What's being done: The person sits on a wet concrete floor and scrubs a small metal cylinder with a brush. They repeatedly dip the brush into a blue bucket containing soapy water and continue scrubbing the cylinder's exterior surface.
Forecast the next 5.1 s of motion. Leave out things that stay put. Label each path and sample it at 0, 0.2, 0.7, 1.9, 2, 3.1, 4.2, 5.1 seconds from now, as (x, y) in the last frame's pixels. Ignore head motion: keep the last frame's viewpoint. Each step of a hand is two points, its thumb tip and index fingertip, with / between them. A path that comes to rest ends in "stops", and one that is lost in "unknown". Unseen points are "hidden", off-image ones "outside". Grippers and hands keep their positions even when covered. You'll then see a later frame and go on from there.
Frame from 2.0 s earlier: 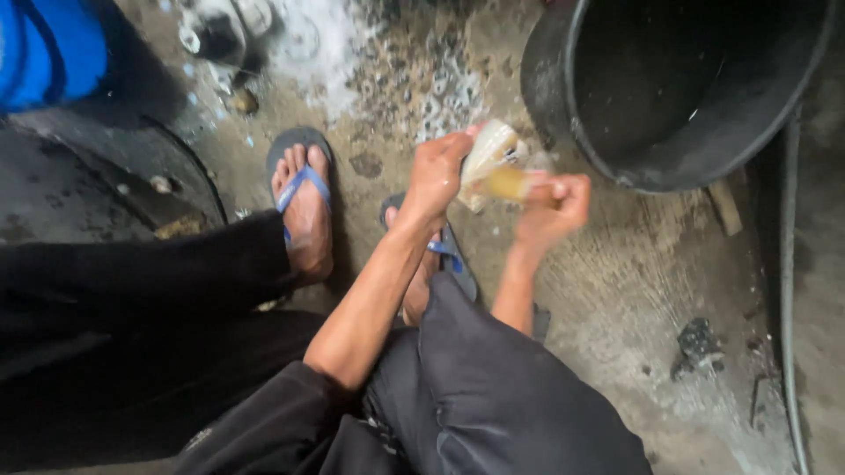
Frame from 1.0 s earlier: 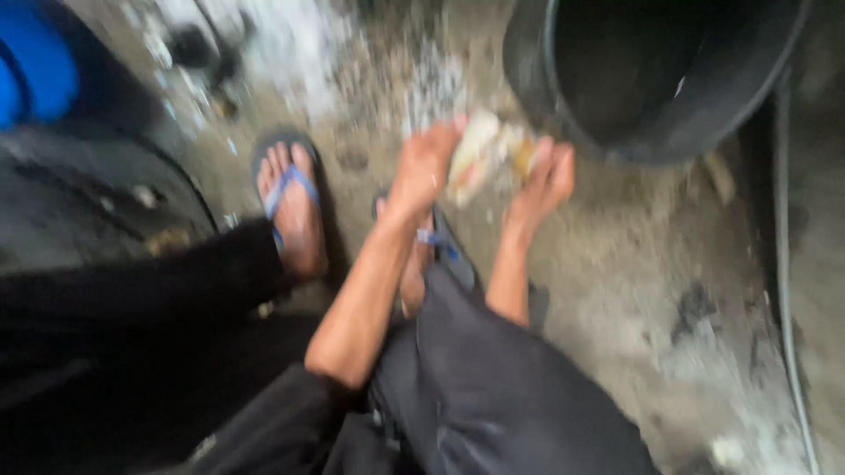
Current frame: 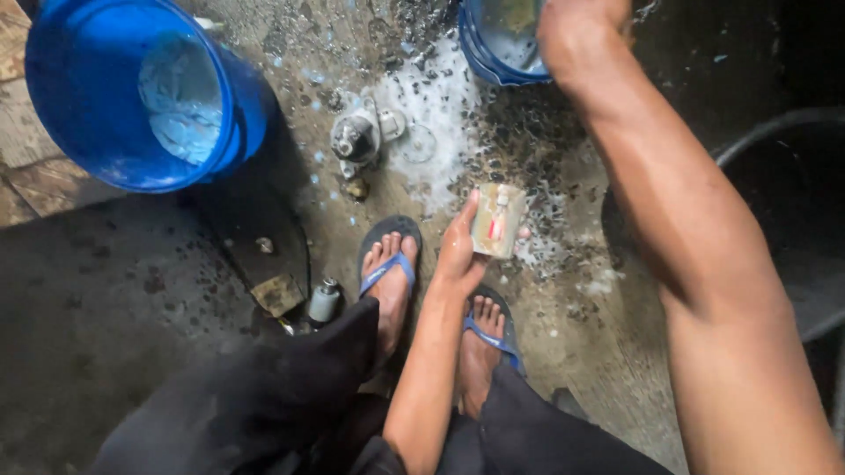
small metal cylinder: (496, 220) (493, 218) (487, 214) (548, 281) (546, 281) (541, 264) (556, 275) (560, 278)
wooden scrub brush: (526, 13) (516, 15) (560, 37) (582, 263) (578, 259) (576, 259) (594, 276) (605, 275)
left hand: (477, 195)/(510, 193) (472, 192)/(503, 190) (464, 198)/(491, 192) (562, 264)/(555, 240) (568, 268)/(563, 244) (553, 255)/(548, 232) (568, 268)/(560, 241) (561, 263)/(553, 240)
right hand: (550, 20)/(550, 22) (533, 52)/(535, 44) (577, 51)/(570, 47) (605, 272)/(598, 286) (608, 268)/(600, 279) (597, 266)/(588, 277) (617, 279)/(601, 290) (626, 278)/(609, 288)

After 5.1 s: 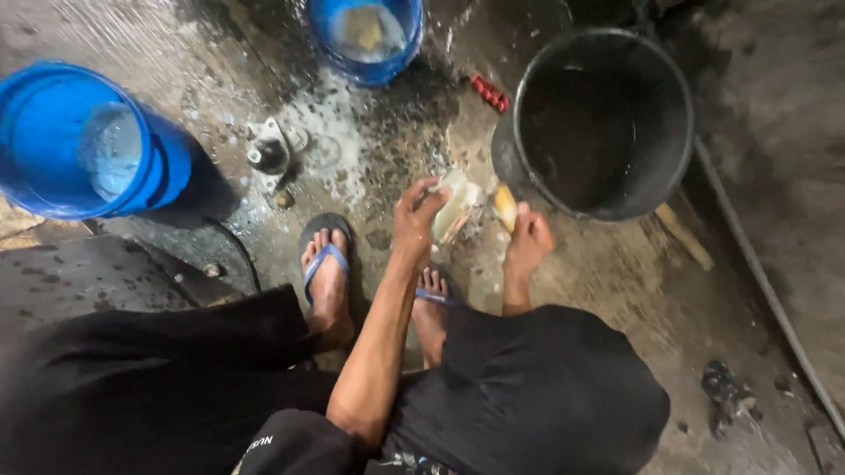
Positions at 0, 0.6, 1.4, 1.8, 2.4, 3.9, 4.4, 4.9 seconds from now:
small metal cylinder: (456, 207) (445, 193) (451, 195) (460, 196) (460, 203) (446, 189) (433, 187) (425, 174)
wooden scrub brush: (507, 208) (480, 218) (493, 209) (485, 211) (482, 222) (484, 218) (465, 193) (475, 201)
left hand: (447, 190)/(443, 181) (439, 183)/(433, 176) (444, 186)/(439, 175) (448, 186)/(445, 180) (449, 190)/(450, 181) (427, 182)/(413, 167) (421, 185)/(406, 171) (419, 172)/(401, 160)
right hand: (523, 205)/(515, 220) (497, 213)/(496, 223) (507, 200)/(505, 213) (510, 202)/(508, 213) (511, 204)/(503, 217) (501, 210)/(494, 223) (493, 197)/(487, 212) (492, 205)/(486, 227)

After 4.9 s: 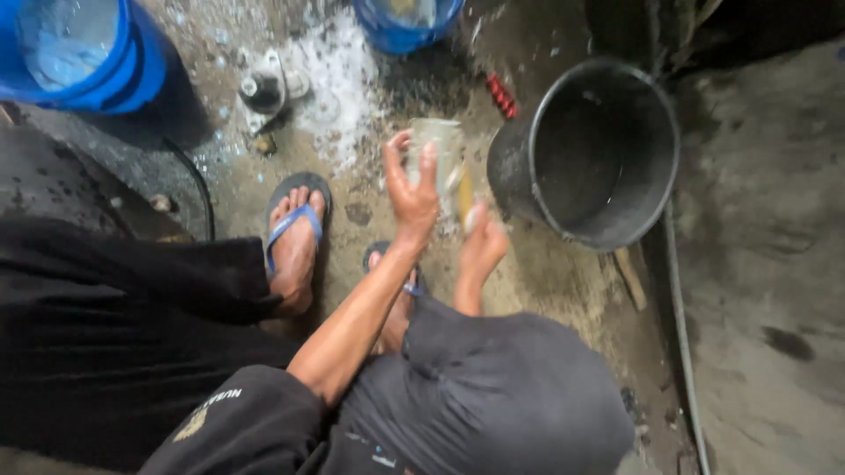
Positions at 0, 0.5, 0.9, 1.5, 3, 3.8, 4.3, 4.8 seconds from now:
small metal cylinder: (434, 158) (452, 178) (434, 159) (449, 167) (448, 186) (426, 167) stops
wooden scrub brush: (466, 198) (492, 163) (462, 187) (481, 177) (485, 169) (456, 193) (452, 187) (463, 144)
left hand: (430, 154)/(413, 137) (455, 171)/(432, 150) (446, 166)/(421, 144) (450, 168)/(426, 145) (440, 173)/(427, 158) (420, 158)/(411, 146) (420, 152)/(407, 138) (422, 159)/(402, 142)
right hand: (481, 206)/(469, 226) (498, 179)/(480, 187) (476, 198)/(462, 208) (489, 197)/(473, 201) (488, 186)/(472, 192) (477, 182)/(468, 180) (468, 187)/(443, 214) (472, 161)/(444, 191)

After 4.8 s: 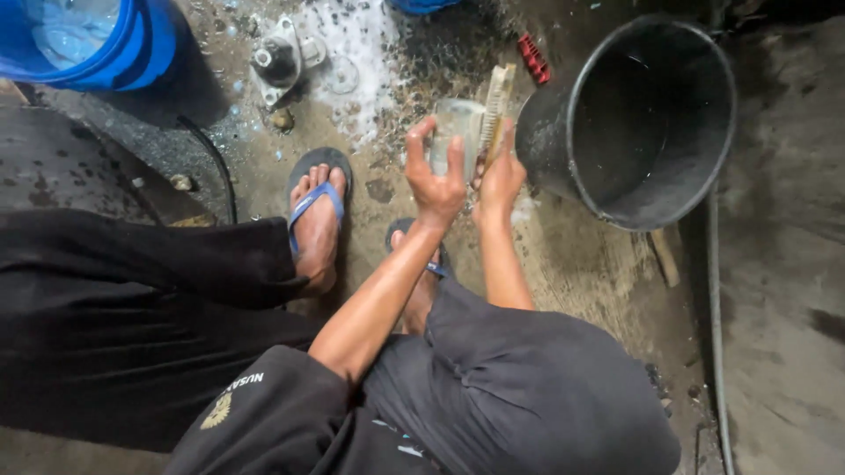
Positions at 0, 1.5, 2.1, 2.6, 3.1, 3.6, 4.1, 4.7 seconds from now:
small metal cylinder: (457, 137) (465, 137) (451, 140) (443, 117) (475, 129) (466, 141) (487, 154) (499, 171)
wooden scrub brush: (496, 116) (503, 139) (487, 163) (518, 154) (536, 159) (538, 174) (516, 188) (510, 211)
left hand: (454, 134)/(432, 116) (462, 142)/(443, 120) (456, 139)/(434, 120) (418, 102)/(429, 91) (509, 188)/(461, 73) (440, 93)/(494, 115) (486, 141)/(491, 104) (505, 143)/(506, 115)
right hand: (506, 135)/(474, 168) (514, 147)/(482, 178) (503, 159)/(486, 171) (530, 167)/(506, 193) (549, 175)/(514, 198) (556, 178)/(525, 201) (531, 185)/(517, 202) (535, 199)/(521, 212)

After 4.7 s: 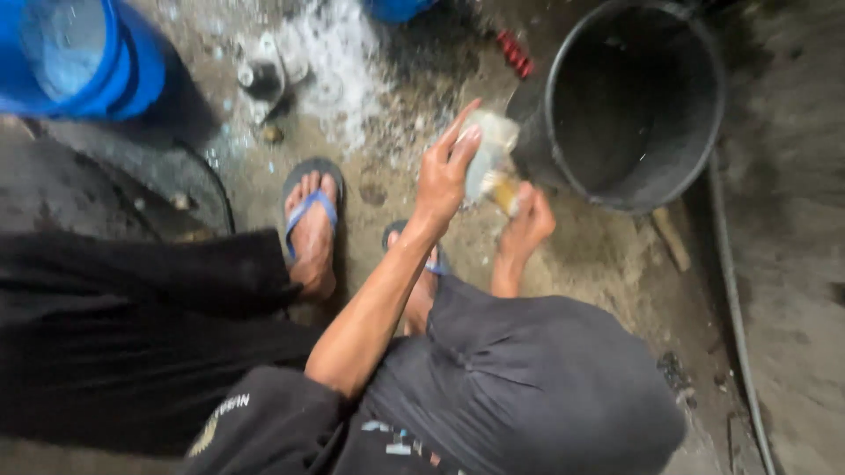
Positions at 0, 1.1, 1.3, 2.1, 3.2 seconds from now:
wooden scrub brush: (506, 195) (511, 184) (524, 177) (508, 187) (496, 186)
left hand: (488, 123)/(488, 95) (487, 130)/(492, 103) (487, 125)/(492, 97) (483, 131)/(490, 104) (460, 119)/(477, 122)

